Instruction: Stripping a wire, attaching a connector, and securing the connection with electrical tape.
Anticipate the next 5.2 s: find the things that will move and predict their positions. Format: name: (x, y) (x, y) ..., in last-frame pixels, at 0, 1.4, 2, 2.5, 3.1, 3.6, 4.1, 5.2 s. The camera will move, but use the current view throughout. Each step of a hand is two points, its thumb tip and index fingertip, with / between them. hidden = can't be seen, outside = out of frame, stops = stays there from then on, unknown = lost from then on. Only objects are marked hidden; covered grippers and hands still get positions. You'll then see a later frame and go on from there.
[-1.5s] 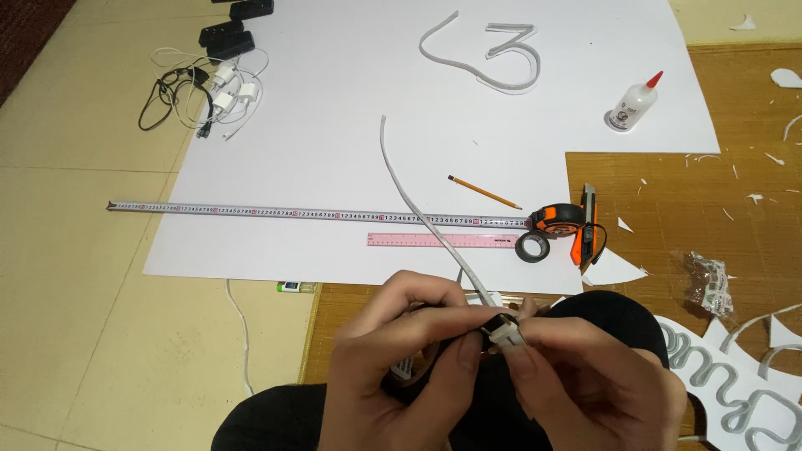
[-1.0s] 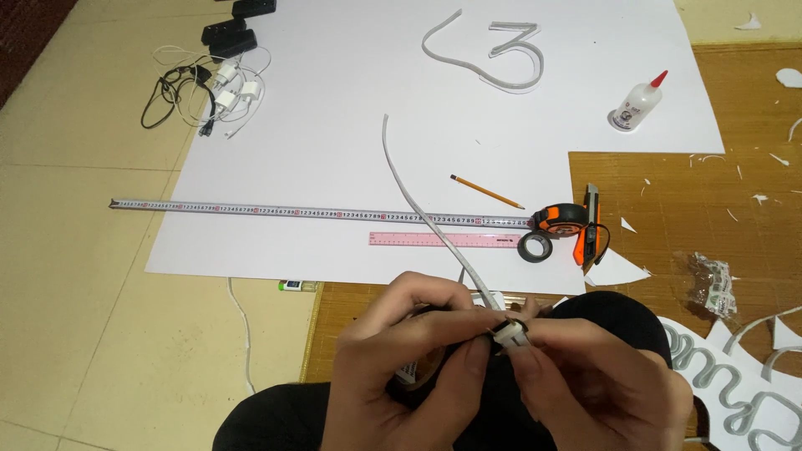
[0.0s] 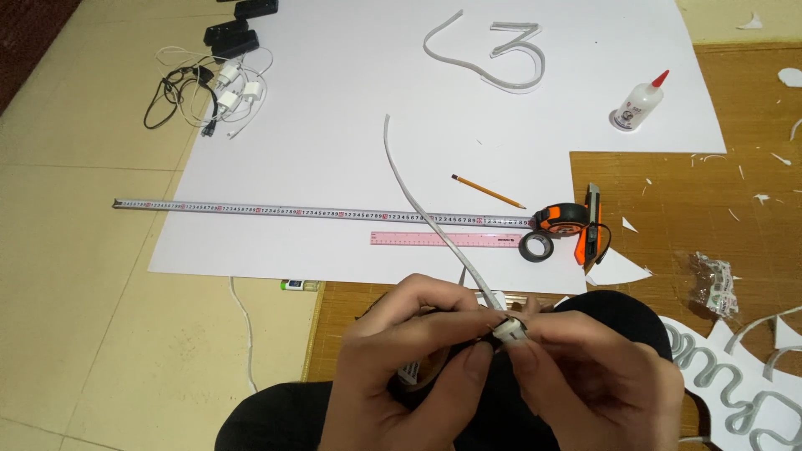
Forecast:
large roll of black electrical tape: (421, 368) (450, 371) (444, 384) (435, 387) (432, 396) (431, 394) (423, 402) (417, 383)
left hand: (483, 363)/(508, 332) (528, 413)/(456, 294) (521, 416)/(470, 328) (504, 406)/(453, 333) (493, 409)/(442, 337) (484, 403)/(441, 339) (474, 413)/(444, 344) (475, 410)/(404, 313)
right hand: (518, 356)/(516, 338) (507, 323)/(515, 308) (492, 332)/(498, 312) (463, 357)/(456, 315) (471, 368)/(468, 315) (451, 365)/(435, 327) (470, 335)/(451, 331) (469, 345)/(466, 336)

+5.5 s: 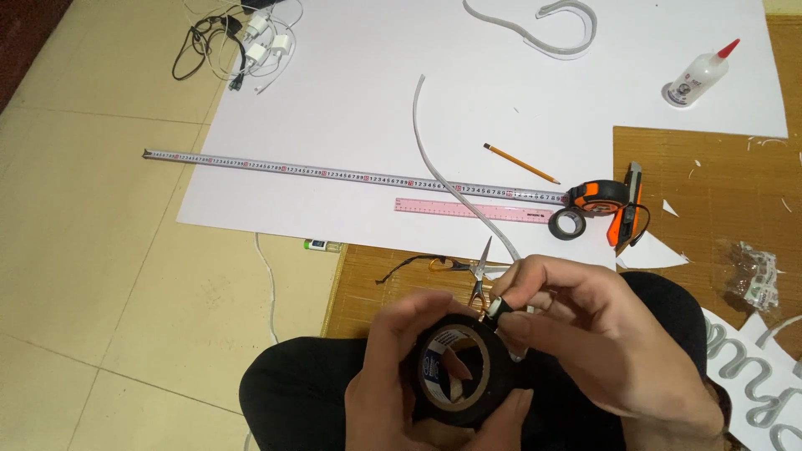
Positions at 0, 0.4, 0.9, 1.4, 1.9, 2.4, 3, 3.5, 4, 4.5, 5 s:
large roll of black electrical tape: (457, 370) (463, 368) (471, 373) (474, 376) (462, 402) (468, 401) (475, 398) (476, 398) (463, 388) stops
left hand: (518, 403)/(447, 299) (524, 406)/(459, 305) (526, 417)/(463, 305) (527, 424)/(470, 292) (525, 448)/(442, 291) (537, 436)/(448, 301) (488, 396)/(453, 308) (507, 415)/(447, 308) (523, 442)/(436, 286) (517, 438)/(427, 271) (513, 441)/(429, 273)
right hand: (508, 330)/(514, 317) (514, 323)/(519, 315) (510, 313)/(515, 306) (501, 307)/(524, 302) (522, 331)/(520, 321) (520, 328)/(521, 317) (506, 323)/(514, 309) (496, 370)/(489, 321) (509, 349)/(499, 326) (508, 352)/(488, 310) (513, 347)/(512, 329)

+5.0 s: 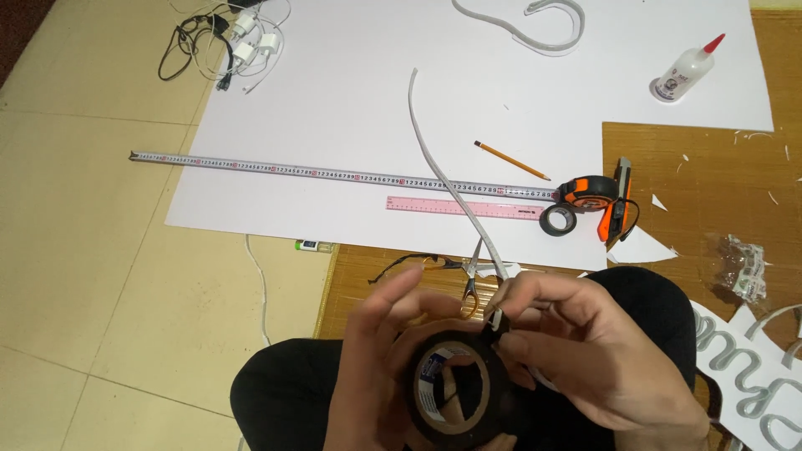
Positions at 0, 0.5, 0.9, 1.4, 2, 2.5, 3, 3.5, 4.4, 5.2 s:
large roll of black electrical tape: (456, 387) (463, 380) (470, 374) (470, 370) (468, 390) (471, 382) (470, 373) (462, 370) (473, 379) (490, 388)
white LED strip with two-pin connector: (490, 246) (488, 246) (483, 240) (478, 244) (479, 245) (480, 245) (482, 246) (487, 243) (473, 244) (475, 244)
left hand: (508, 443)/(421, 273) (509, 435)/(431, 277) (516, 429)/(442, 315) (509, 429)/(448, 326) (479, 402)/(439, 337) (479, 407)/(440, 336) (520, 437)/(443, 330) (502, 439)/(430, 317) (523, 445)/(437, 300) (477, 389)/(458, 335)
right hand: (507, 346)/(506, 328) (506, 337)/(516, 316) (509, 316)/(520, 306) (504, 318)/(521, 310) (519, 324)/(524, 322) (505, 319)/(518, 316) (491, 332)/(504, 302) (509, 347)/(504, 328) (513, 343)/(509, 319) (514, 344)/(525, 318)

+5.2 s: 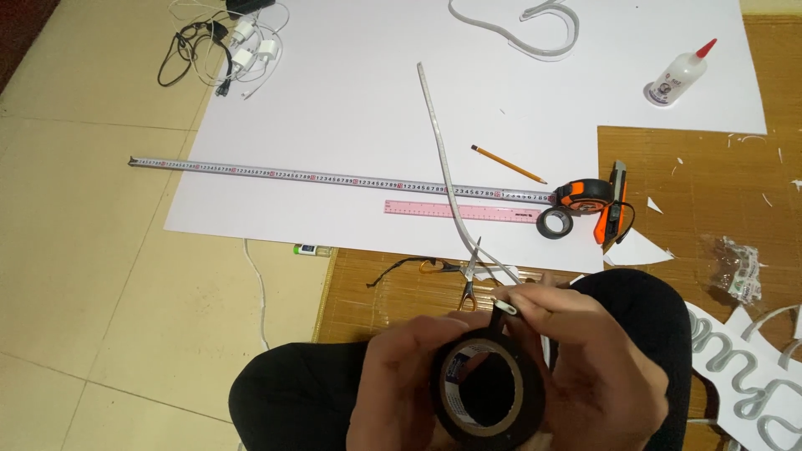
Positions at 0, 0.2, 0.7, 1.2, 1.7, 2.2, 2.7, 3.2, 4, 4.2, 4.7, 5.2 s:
large roll of black electrical tape: (486, 388) (493, 388) (467, 380) (478, 408) (473, 404) (471, 390) (432, 379) (398, 380) (400, 392) (412, 398) (473, 391) (504, 317)
white LED strip with two-pin connector: (470, 246) (472, 243) (479, 249) (473, 257) (475, 258) (483, 259) (476, 254) (472, 252) (463, 259) (469, 259) (473, 259) (474, 252)
left hand: (474, 390)/(454, 337) (486, 400)/(462, 347) (514, 434)/(440, 336) (474, 392)/(452, 360) (460, 394)/(421, 364) (461, 379)/(439, 343) (441, 417)/(421, 391) (402, 388)/(376, 376) (390, 385)/(373, 391) (422, 398)/(386, 407) (462, 407)/(455, 397) (512, 358)/(435, 281)
right hand: (510, 344)/(521, 318) (509, 357)/(517, 310) (507, 352)/(502, 334) (530, 380)/(520, 329) (530, 389)/(530, 354) (530, 340)/(521, 329) (532, 348)/(523, 323) (513, 347)/(514, 340) (527, 349)/(527, 342) (522, 342)/(518, 333) (476, 351)/(473, 324) (475, 330)/(461, 286)

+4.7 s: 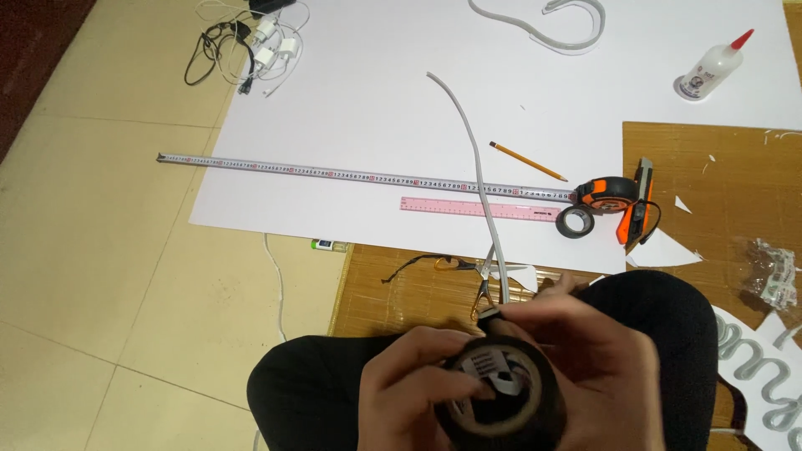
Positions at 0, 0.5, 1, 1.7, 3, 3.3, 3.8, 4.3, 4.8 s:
large roll of black electrical tape: (499, 392) (531, 315) (519, 278) (541, 308) (564, 313) (575, 314) (574, 321) (566, 314) (560, 308)
white LED strip with two-pin connector: (499, 254) (500, 247) (491, 235) (489, 254) (484, 249) (483, 250) (485, 253) stops
left hand: (488, 409)/(480, 396) (540, 358)/(461, 279) (471, 306)/(474, 280) (489, 319)/(496, 315) (491, 317)/(495, 305) (508, 324)/(509, 306) (504, 315)/(511, 312) (497, 316)/(510, 332) (491, 317)/(503, 312)
right hand: (501, 349)/(498, 321) (499, 328)/(486, 282) (484, 299)/(481, 270) (534, 321)/(527, 302) (563, 316)/(565, 289) (571, 321)/(573, 292) (568, 318)/(569, 297) (565, 310)/(564, 287) (557, 301)/(550, 287)

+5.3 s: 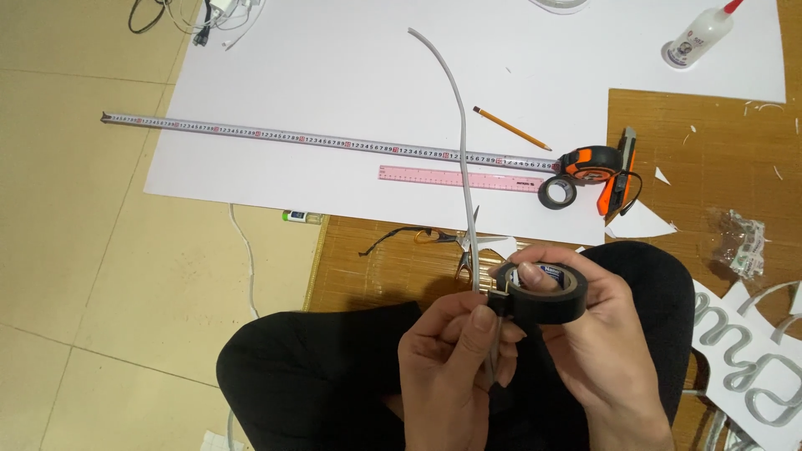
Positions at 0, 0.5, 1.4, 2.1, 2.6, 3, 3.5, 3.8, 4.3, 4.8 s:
large roll of black electrical tape: (545, 291) (527, 288) (499, 280) (488, 297) (547, 276) (503, 300) (518, 323) (530, 325) (525, 319) (523, 327)
white LED strip with two-pin connector: (472, 238) (475, 239) (463, 225) (467, 237) (474, 245) (472, 242) (466, 247) (463, 250) (477, 248) (481, 251)
left hand: (481, 309)/(490, 297) (478, 310)/(495, 296) (506, 335)/(513, 344) (535, 339)/(543, 332) (518, 341)/(527, 336) (510, 345)/(536, 374) (591, 407)/(579, 384) (604, 408)/(600, 390) (577, 395)/(590, 378) (585, 383)/(571, 320)
right hand: (533, 267)/(513, 260) (519, 256)/(496, 262) (489, 258)/(474, 245) (482, 276)/(457, 245) (531, 256)/(530, 243) (487, 281)/(479, 277) (499, 300)/(486, 280) (508, 297)/(486, 271) (509, 261)/(490, 242) (531, 273)/(493, 243)

